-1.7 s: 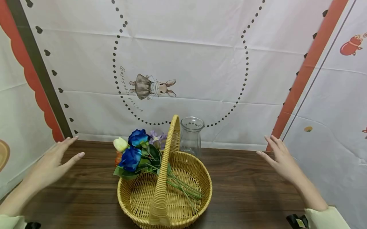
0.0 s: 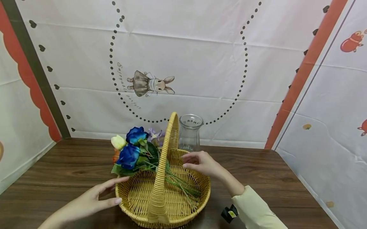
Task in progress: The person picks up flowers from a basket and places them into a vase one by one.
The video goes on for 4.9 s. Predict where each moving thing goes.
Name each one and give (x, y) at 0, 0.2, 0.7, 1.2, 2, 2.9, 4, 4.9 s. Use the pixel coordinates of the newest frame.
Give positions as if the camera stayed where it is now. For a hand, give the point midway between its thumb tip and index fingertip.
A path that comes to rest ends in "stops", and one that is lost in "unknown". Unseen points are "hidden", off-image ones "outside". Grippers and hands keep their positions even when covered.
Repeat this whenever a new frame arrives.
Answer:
blue rose: (130, 158) (130, 158) (130, 158) (128, 161) (132, 135) (166, 134) (203, 90) (215, 43)
right hand: (180, 163) (175, 167) (171, 179) (172, 178) (176, 157) (211, 148) (229, 127) (202, 96)

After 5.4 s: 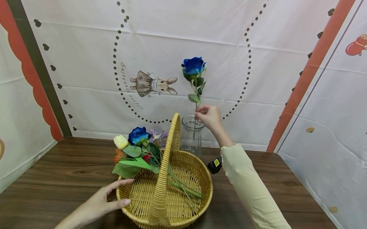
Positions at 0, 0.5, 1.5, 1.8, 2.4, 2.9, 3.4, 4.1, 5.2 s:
blue rose: (194, 68) (177, 101) stops
purple iris flower: (157, 137) (157, 137) (157, 137) (157, 137) (157, 137) (157, 137) (157, 137) (160, 134) (157, 126)
right hand: (193, 113) (195, 119) (182, 155) (179, 169) (177, 183) (178, 182) (181, 178) (177, 182) (173, 173)

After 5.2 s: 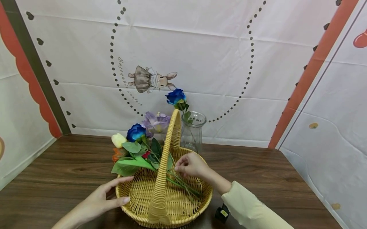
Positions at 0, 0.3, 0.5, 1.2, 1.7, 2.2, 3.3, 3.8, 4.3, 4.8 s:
purple iris flower: (156, 124) (151, 119) (147, 117) (133, 116) (146, 123) (171, 131) (226, 70) (239, 36) (223, 43) (194, 88)
right hand: (173, 171) (171, 166) (170, 163) (170, 151) (193, 143) (218, 143) (231, 115) (219, 94) (201, 92) (194, 111)

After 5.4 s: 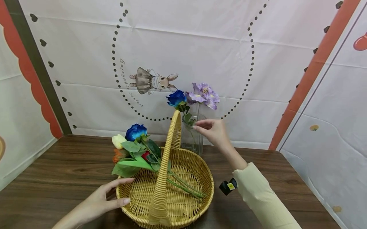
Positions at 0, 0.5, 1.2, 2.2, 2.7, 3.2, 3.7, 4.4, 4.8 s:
blue rose: (136, 133) (136, 133) (136, 133) (139, 131) (150, 136) (150, 136) (150, 136) (141, 138) (136, 137)
right hand: (192, 126) (180, 150) (176, 182) (177, 178) (175, 180) (172, 182) (169, 185) (172, 181) (172, 181)

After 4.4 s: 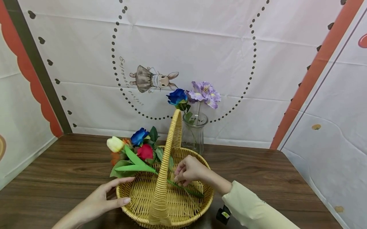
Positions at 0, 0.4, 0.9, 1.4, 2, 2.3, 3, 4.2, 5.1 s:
blue rose: (141, 137) (136, 136) (138, 129) (138, 136) (138, 138) (140, 131) (134, 130) (113, 155) (108, 134)
red rose: (145, 152) (145, 152) (145, 152) (145, 152) (145, 152) (145, 152) (137, 157) (126, 171) (134, 171)
right hand: (172, 181) (172, 181) (171, 184) (168, 174) (171, 174) (172, 172) (168, 175) (161, 171) (171, 166)

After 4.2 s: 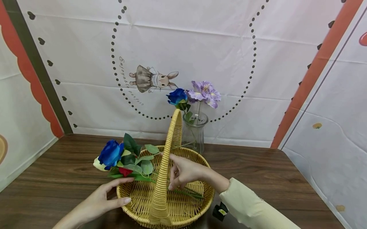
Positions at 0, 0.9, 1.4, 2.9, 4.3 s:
blue rose: (113, 155) (108, 134) (133, 126) (208, 101) (230, 16)
red rose: (126, 171) (134, 171) (147, 208) stops
right hand: (161, 171) (171, 165) (190, 153) (238, 140) (211, 87)

